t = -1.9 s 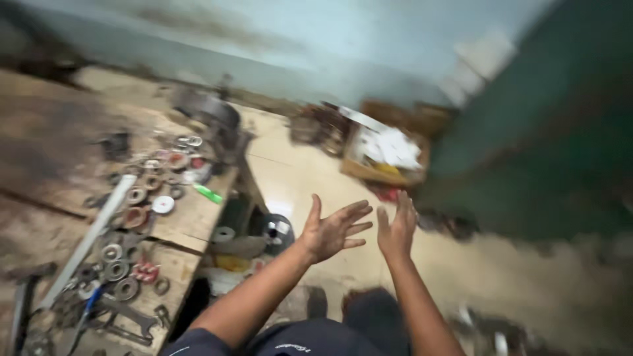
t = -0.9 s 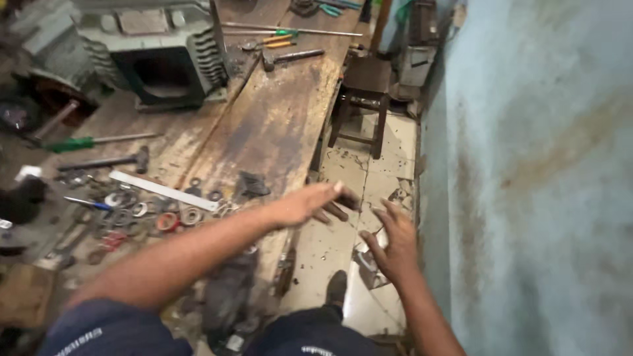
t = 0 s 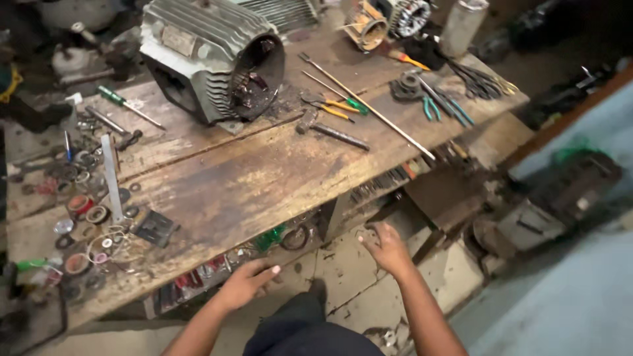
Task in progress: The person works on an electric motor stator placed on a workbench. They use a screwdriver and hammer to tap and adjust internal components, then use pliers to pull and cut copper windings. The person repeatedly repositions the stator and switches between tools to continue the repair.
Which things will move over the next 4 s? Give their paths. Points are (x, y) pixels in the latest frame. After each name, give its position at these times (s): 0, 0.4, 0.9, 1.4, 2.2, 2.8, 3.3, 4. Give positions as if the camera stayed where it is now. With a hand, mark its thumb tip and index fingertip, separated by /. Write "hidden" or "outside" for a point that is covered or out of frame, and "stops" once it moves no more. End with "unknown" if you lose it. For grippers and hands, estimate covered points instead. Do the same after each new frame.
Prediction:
long steel rod: (368, 107) (368, 107) (372, 106) (370, 149) (292, 117) (281, 111) (280, 104) (274, 98)
left hand: (276, 270)/(279, 271) (340, 210)/(337, 213) (366, 193)/(363, 199) (344, 151)/(329, 150) (281, 119)/(265, 111) (270, 105)/(249, 97) (268, 98)/(250, 87) (265, 102)/(247, 88)
right hand: (362, 240)/(371, 226) (403, 166)/(418, 150) (407, 161)/(404, 161) (434, 198)/(427, 191) (344, 165)/(343, 160) (331, 154)/(323, 141) (326, 141)/(316, 125) (331, 144)/(316, 127)

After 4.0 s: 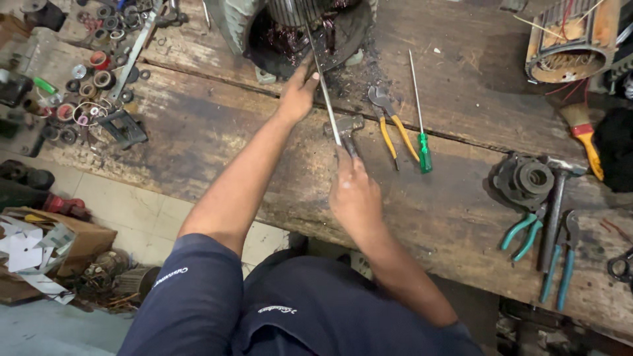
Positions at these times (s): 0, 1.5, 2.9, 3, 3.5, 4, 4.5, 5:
long steel rod: (320, 76) (318, 83) (318, 71) (317, 66) (316, 55) (320, 71) (316, 71) (312, 72)
heavy hammer with dark handle: (347, 134) (347, 134) (392, 205) (385, 207) (358, 209) (360, 201) (359, 196) (381, 247)
left hand: (323, 68)/(316, 36) (363, 178)/(356, 169) (361, 102)/(344, 107) (362, 101)/(345, 106) (360, 88)/(342, 92) (361, 112)/(350, 114) (355, 114)/(345, 117) (354, 112)/(341, 118)
right hand: (341, 179)/(341, 146) (303, 177)/(324, 155) (378, 218)/(378, 209) (374, 220)/(367, 217) (354, 222)/(347, 226) (360, 218)/(352, 204) (360, 219)/(358, 214) (364, 234)/(360, 220)

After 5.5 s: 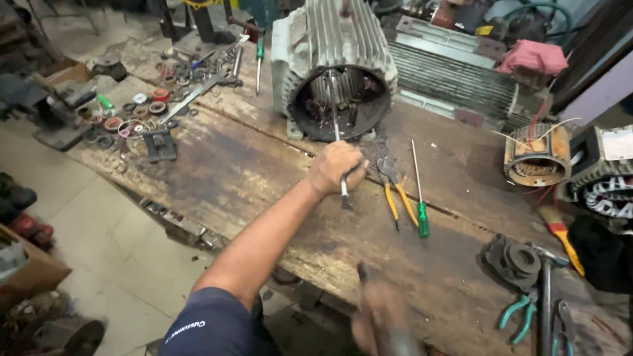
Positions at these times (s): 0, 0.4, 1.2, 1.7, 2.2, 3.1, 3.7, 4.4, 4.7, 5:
long steel rod: (337, 135) (338, 133) (341, 131) (342, 130) (343, 129) (354, 121) (354, 118) (357, 141) (345, 137) (341, 140)
heavy hammer with dark handle: (384, 318) (358, 237) (385, 317) (351, 229) (386, 294) (434, 289) (424, 286) (376, 280) (374, 279) (391, 282)
left hand: (367, 164)/(355, 166) (363, 161)/(353, 162) (370, 159)/(358, 161) (371, 162)/(359, 164) (373, 160)/(361, 160) (390, 148)/(379, 147) (393, 142)/(381, 140) (388, 169)/(379, 166) (373, 173)/(365, 168) (369, 183)/(360, 178)
right hand: (360, 300)/(358, 286) (355, 269)/(356, 260) (359, 285)/(365, 278) (356, 249)/(361, 242) (371, 280)/(375, 270) (434, 300)/(436, 283) (407, 264)/(408, 249) (395, 263)/(399, 259) (392, 297)/(395, 284) (374, 305)/(379, 304)

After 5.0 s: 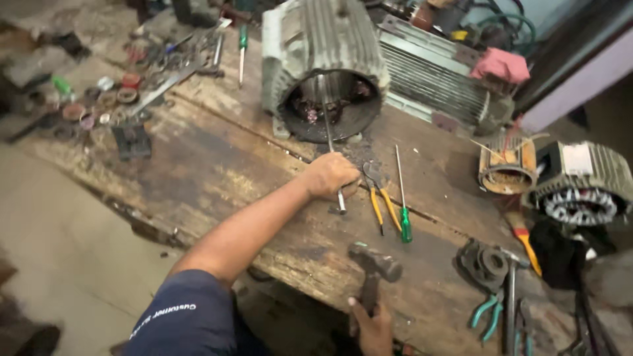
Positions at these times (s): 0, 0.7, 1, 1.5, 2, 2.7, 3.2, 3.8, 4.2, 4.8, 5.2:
long steel rod: (330, 143) (346, 157) (344, 154) (356, 165) (354, 153) (348, 150) (344, 150) (344, 147) (341, 149) (340, 148) (339, 136)
heavy hammer with dark handle: (371, 282) (350, 295) (341, 281) (339, 289) (354, 326) outside (360, 270) (348, 247) (342, 254) stops
left hand: (356, 187)/(347, 182) (359, 215)/(361, 202) (356, 206)/(357, 200) (368, 209)/(368, 202) (373, 203)/(372, 195) (366, 196)/(369, 190) (357, 193)/(361, 184) (357, 188)/(360, 182) (349, 189)/(354, 182) (355, 181)/(358, 172) (348, 177)/(352, 170)
right hand: (354, 304)/(358, 302) (343, 303)/(331, 292) (339, 293)/(322, 280) (338, 297)/(321, 283) (354, 350)/(337, 321) outside/(344, 347) (338, 273)/(332, 263) (326, 267)/(344, 252) (321, 273)/(322, 264) (322, 333)/(326, 302) (322, 281)/(320, 269)

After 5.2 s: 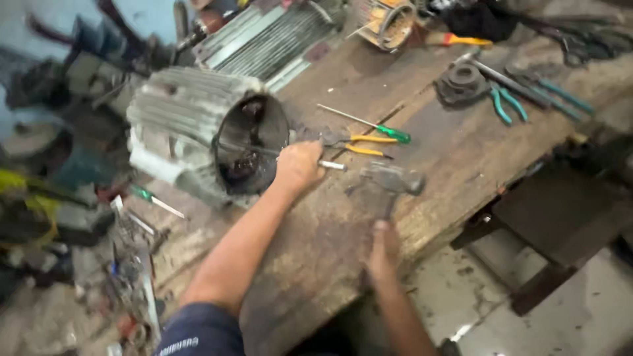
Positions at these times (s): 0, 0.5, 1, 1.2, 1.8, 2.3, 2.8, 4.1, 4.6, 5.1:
long steel rod: (281, 154) (287, 156) (284, 156) (289, 160) (284, 168) (279, 153) (275, 148) (277, 158) (281, 162) (273, 162)
heavy hammer with dark handle: (387, 206) (555, 276) (372, 210) (551, 292) (419, 219) (445, 235) (450, 224) (417, 234) (498, 283) (375, 213)
left hand: (322, 165)/(318, 158) (325, 165)/(318, 158) (326, 174)/(320, 165) (324, 167)/(320, 162) (318, 173)/(316, 172) (321, 160)/(314, 156) (307, 151)/(300, 145) (313, 171)/(299, 163) (305, 169)/(299, 161) (296, 169)/(292, 162)
right hand: (407, 237)/(394, 234) (500, 276)/(463, 256) (392, 241)/(381, 233) (489, 288)/(455, 261) (422, 236)/(404, 236) (453, 255)/(429, 255) (437, 236)/(417, 238) (420, 260)/(405, 252) (437, 270)/(431, 264) (381, 241)/(379, 235)

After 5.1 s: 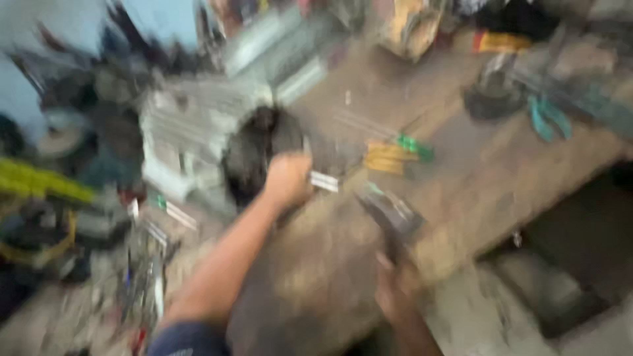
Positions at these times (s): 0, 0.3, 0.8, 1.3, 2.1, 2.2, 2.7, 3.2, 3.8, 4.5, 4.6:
heavy hammer with dark handle: (392, 229) (363, 224) (527, 270) (375, 219) (389, 230) (519, 291) (358, 220) (369, 245) (502, 311) (482, 266) (399, 237)
left hand: (309, 181)/(305, 174) (311, 173)/(305, 167) (313, 179)/(307, 168) (312, 184)/(309, 176) (307, 187)/(304, 176) (308, 185)/(304, 173) (304, 176)/(301, 166) (311, 197)/(310, 190) (303, 172)/(294, 169) (301, 172)/(291, 167) (295, 171)/(289, 165)
right hand: (397, 259)/(396, 253) (370, 255)/(371, 246) (458, 269)/(438, 252) (396, 258)/(392, 242) (383, 264)/(392, 246) (446, 287)/(430, 263) (380, 258)/(375, 255) (365, 266)/(366, 247) (447, 287)/(434, 286) (352, 251)/(356, 239) (347, 252)/(355, 240)

